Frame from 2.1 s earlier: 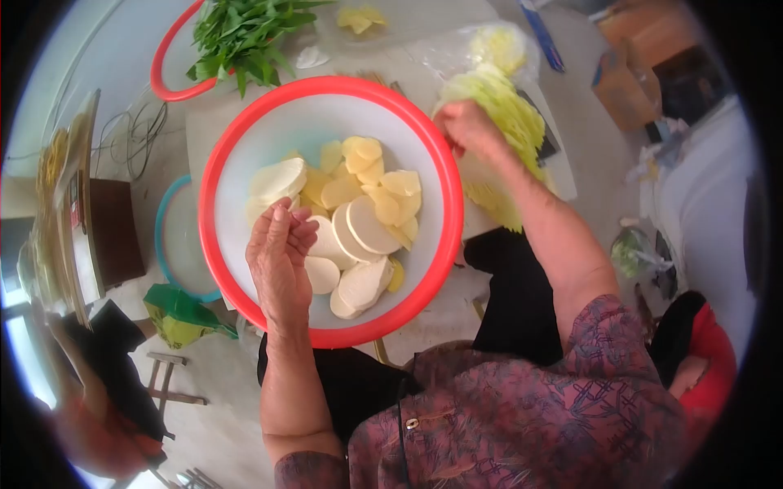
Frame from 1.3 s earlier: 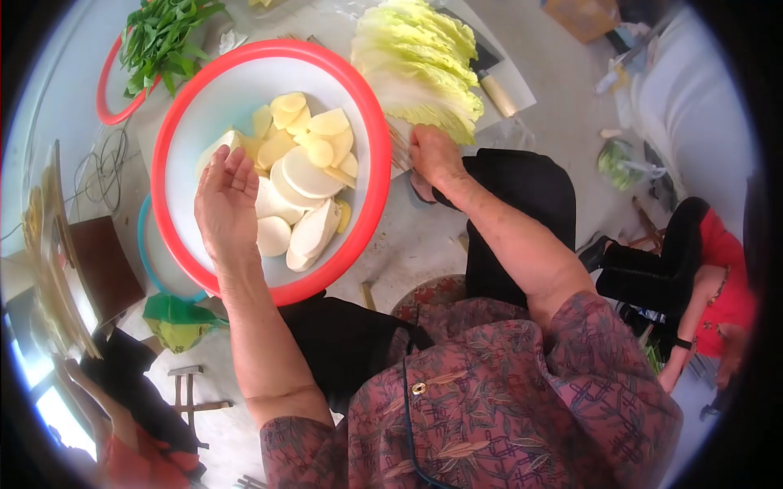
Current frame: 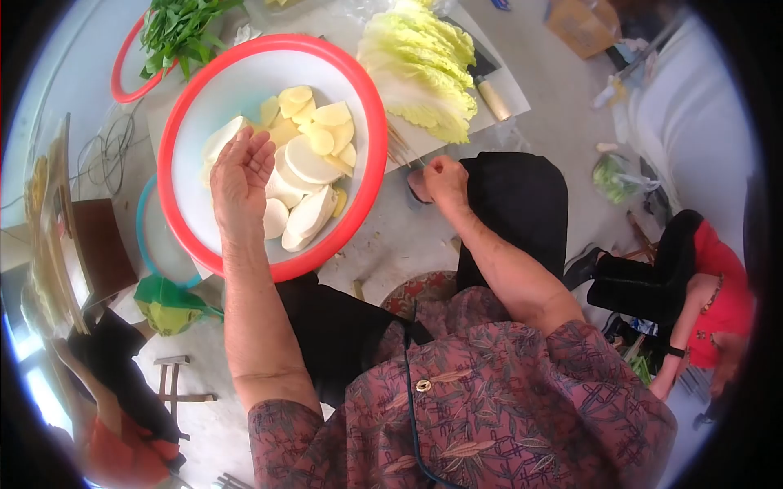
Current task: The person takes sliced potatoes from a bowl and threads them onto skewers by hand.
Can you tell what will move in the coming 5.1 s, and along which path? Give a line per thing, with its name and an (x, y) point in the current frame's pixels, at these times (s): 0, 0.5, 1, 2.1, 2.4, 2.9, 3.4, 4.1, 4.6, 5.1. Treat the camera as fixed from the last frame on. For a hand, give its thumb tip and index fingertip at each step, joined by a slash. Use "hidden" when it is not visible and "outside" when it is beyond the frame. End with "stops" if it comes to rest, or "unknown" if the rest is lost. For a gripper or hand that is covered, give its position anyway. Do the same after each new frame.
thin skewer: (418, 159) (444, 144) (379, 139) (277, 26) (247, 87) (235, 115) (231, 117) (233, 117) (230, 116) (240, 118)
pale potato slice with a straight edge: hidden hidden hidden hidden (225, 132) (208, 129) (211, 123) (209, 121) (212, 120) (216, 118)
left hand: (240, 134)/(251, 131) (243, 130)/(254, 127) (235, 138)/(250, 133) (292, 128)/(285, 125) (222, 134)/(218, 129) (204, 133)/(205, 127) (203, 131)/(209, 126) (207, 126)/(210, 118) (208, 123)/(208, 120) (215, 123)/(205, 121)
right hand: (432, 166)/(430, 168) (461, 184)/(455, 185) (416, 161)/(407, 154) (307, 49)/(299, 40) (276, 85)/(260, 76) (257, 116)/(237, 107) (259, 116)/(235, 109) (259, 114)/(242, 110) (249, 119)/(240, 115) (256, 120)/(248, 119)

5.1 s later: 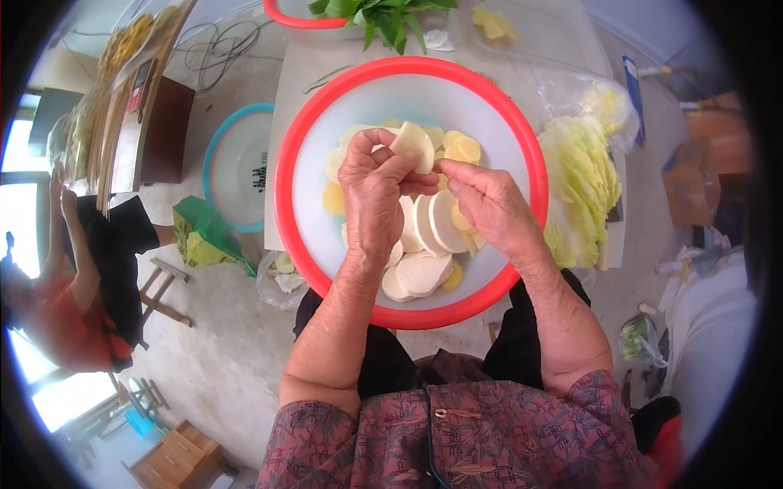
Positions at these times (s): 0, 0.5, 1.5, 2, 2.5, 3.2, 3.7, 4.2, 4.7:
thin skewer: (434, 163) (450, 173) (516, 124) (544, 118) (542, 118) (538, 117) (529, 118) (513, 119) (463, 145)
pale potato slice with a straight edge: (414, 147) (438, 160) (507, 115) (539, 105) (537, 104) (532, 106) (523, 108) (507, 111) (451, 138)
large oval yellow potato slice: hidden hidden hidden hidden hidden (462, 154) (465, 152) (448, 152) (452, 169)
left hand: (410, 152)/(398, 139) (428, 162)/(422, 151) (453, 184)/(454, 173) (471, 162)/(468, 144) (443, 152)/(438, 144) (458, 169)/(446, 154) (455, 168)/(446, 147) (445, 170)/(447, 160) (445, 164)/(446, 159)
right hand: (453, 181)/(439, 167) (456, 177)/(447, 180) (518, 136)/(507, 143) (546, 128)/(536, 132) (545, 126)/(533, 133) (542, 126)/(528, 137) (533, 128)/(520, 134) (519, 131)/(508, 136) (471, 155)/(462, 157)

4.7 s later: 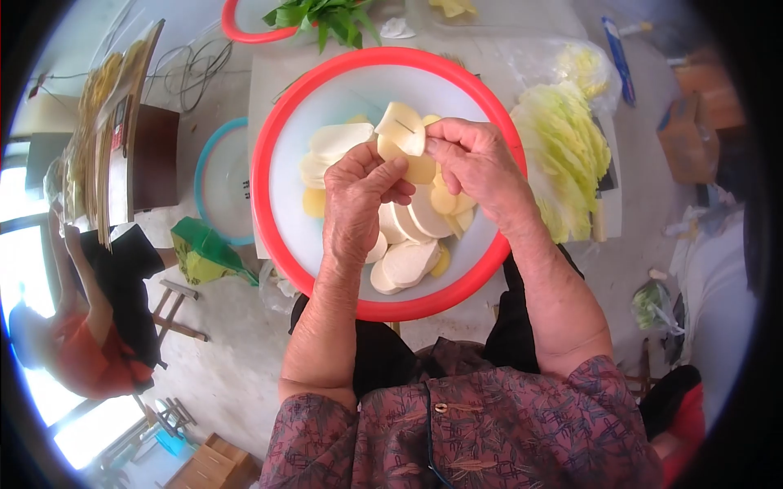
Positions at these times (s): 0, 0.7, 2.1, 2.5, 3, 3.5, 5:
thin skewer: (415, 133) (391, 150) (387, 162) (388, 163) (393, 166) (396, 169) (372, 172)
pale potato slice with a straight edge: (401, 128) (391, 156) (390, 165) (390, 167) (395, 169) (399, 173) (375, 173)
large oval yellow potato slice: (407, 160) (313, 126) (345, 137) (349, 137) (350, 137) (359, 139) (338, 144)
left hand: (399, 156)/(402, 150) (303, 138)/(316, 128) (338, 142)/(334, 133) (340, 142)/(336, 133) (343, 141)/(339, 131) (350, 144)/(342, 133) (338, 138)/(319, 132)
right hand: (424, 142)/(417, 146) (421, 163)/(417, 156) (412, 178)/(406, 184) (417, 179)/(404, 186) (421, 185)/(416, 186) (424, 190)/(414, 195) (416, 204)/(408, 217)

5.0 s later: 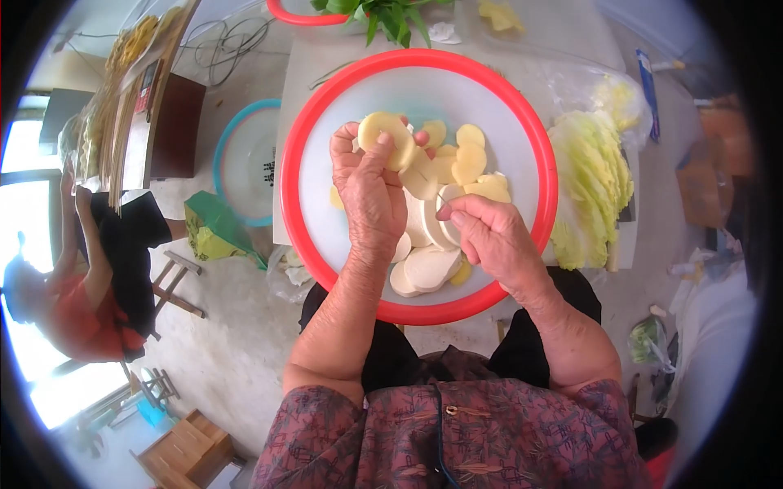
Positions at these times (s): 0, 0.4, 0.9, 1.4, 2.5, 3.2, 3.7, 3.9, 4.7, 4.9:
thin skewer: (416, 174) (415, 171) (424, 174) (411, 158) (561, 99) (567, 101) (480, 139) (463, 136) (433, 166) (429, 167)
pale potato slice with a straight edge: (418, 175) (417, 172) (431, 179) (423, 167) (559, 97) (566, 98) (481, 141) (467, 143) (446, 174) (443, 177)
large oval yellow potato slice: (387, 139) (383, 137) (396, 143) (389, 134) (552, 72) (562, 67) (445, 101) (426, 104) (402, 147) (398, 151)
oval yellow potato slice: hidden hidden hidden hidden hidden hidden (376, 121) (351, 109) (331, 111) (334, 113)
left hand: (387, 134)/(367, 125) (383, 133)/(372, 126) (395, 139)/(388, 128) (382, 128)/(386, 119) (460, 171)/(459, 139) (468, 171)/(465, 154) (368, 133)/(373, 125) (344, 121)/(350, 114) (326, 120)/(332, 118) (326, 122)/(335, 118)
right hand: (456, 212)/(445, 223) (450, 205)/(444, 215) (443, 191)/(430, 200) (450, 194)/(440, 204) (566, 136)/(547, 133) (571, 137)/(552, 133) (511, 168)/(509, 164) (490, 171)/(487, 170) (469, 189)/(466, 179) (466, 193)/(463, 183)

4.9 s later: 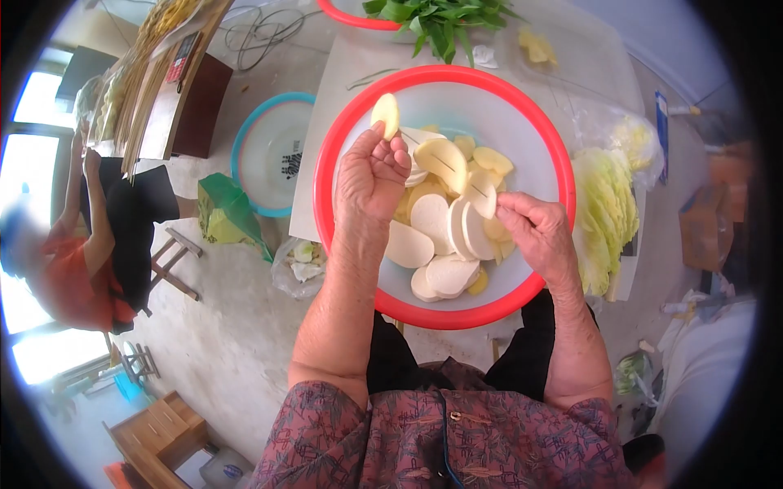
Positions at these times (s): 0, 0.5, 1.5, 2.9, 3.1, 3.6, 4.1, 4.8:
thin skewer: (469, 182) (465, 185) (456, 187) (437, 173) (433, 176) (430, 175) (428, 176) (423, 166)
pale potato slice with a straight edge: (480, 193) (478, 198) (469, 201) (457, 190) (449, 190) (446, 191) (444, 190) (440, 182)
large oval yellow potato slice: (442, 163) (443, 166) (436, 169) (427, 165) (421, 164) (418, 162) (423, 168) (419, 154)
left hand: (377, 123)/(385, 122) (391, 129)/(393, 128) (397, 136)/(379, 118) (388, 136)/(371, 119) (388, 128)/(373, 110) (385, 129)/(368, 109) (391, 130)/(374, 112) (415, 135)/(413, 122)
right hand: (500, 210)/(497, 201) (497, 213)/(491, 208) (485, 218)/(471, 218) (477, 221)/(468, 229) (469, 222)/(459, 231) (464, 219)/(455, 230) (460, 215)/(448, 225) (450, 214)/(436, 221)

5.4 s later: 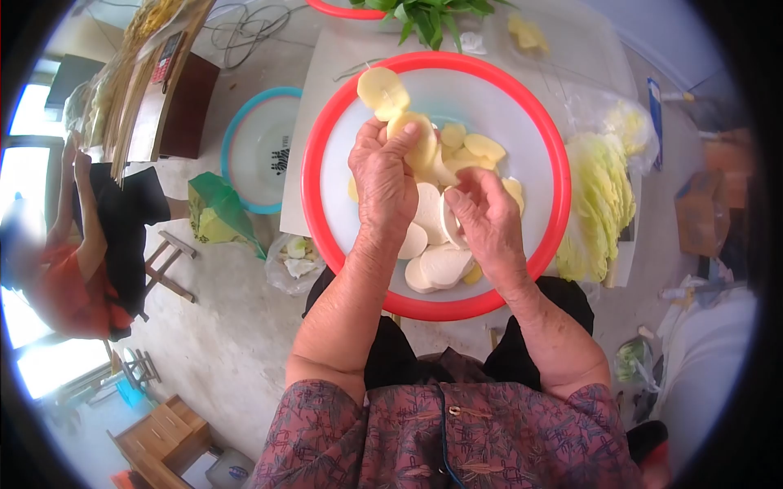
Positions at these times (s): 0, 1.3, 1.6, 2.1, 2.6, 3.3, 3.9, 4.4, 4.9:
thin skewer: (423, 153) (434, 143) (435, 150) (437, 154) (442, 159) (414, 158) (454, 149) (596, 73) (569, 57)
pale potato slice with a straight edge: (440, 169) (467, 151) (465, 155) (463, 158) (464, 161) (426, 183) (467, 173) (598, 86) (568, 53)
large oval yellow potato slice: (414, 139) (426, 140) (430, 144) (434, 150) (439, 155) (405, 138) (443, 128) (593, 52) (562, 37)
oval yellow potato slice: (383, 93) (401, 99) (406, 105) (411, 110) (418, 116) (369, 97) (412, 78) (585, 21) (556, 23)
left hand: (411, 123)/(400, 109) (421, 139)/(407, 128) (430, 137)/(423, 124) (432, 141)/(427, 127) (437, 151)/(434, 136) (397, 122)/(395, 112) (431, 112)/(433, 100) (454, 125)/(459, 120) (467, 136)/(470, 132)
right hand: (451, 191)/(451, 186) (443, 185)/(449, 165) (445, 190)/(449, 173) (450, 184)/(443, 184) (453, 186)/(447, 197) (449, 215)/(446, 209) (497, 234)/(491, 235) (603, 137)/(596, 137) (574, 83)/(575, 87)

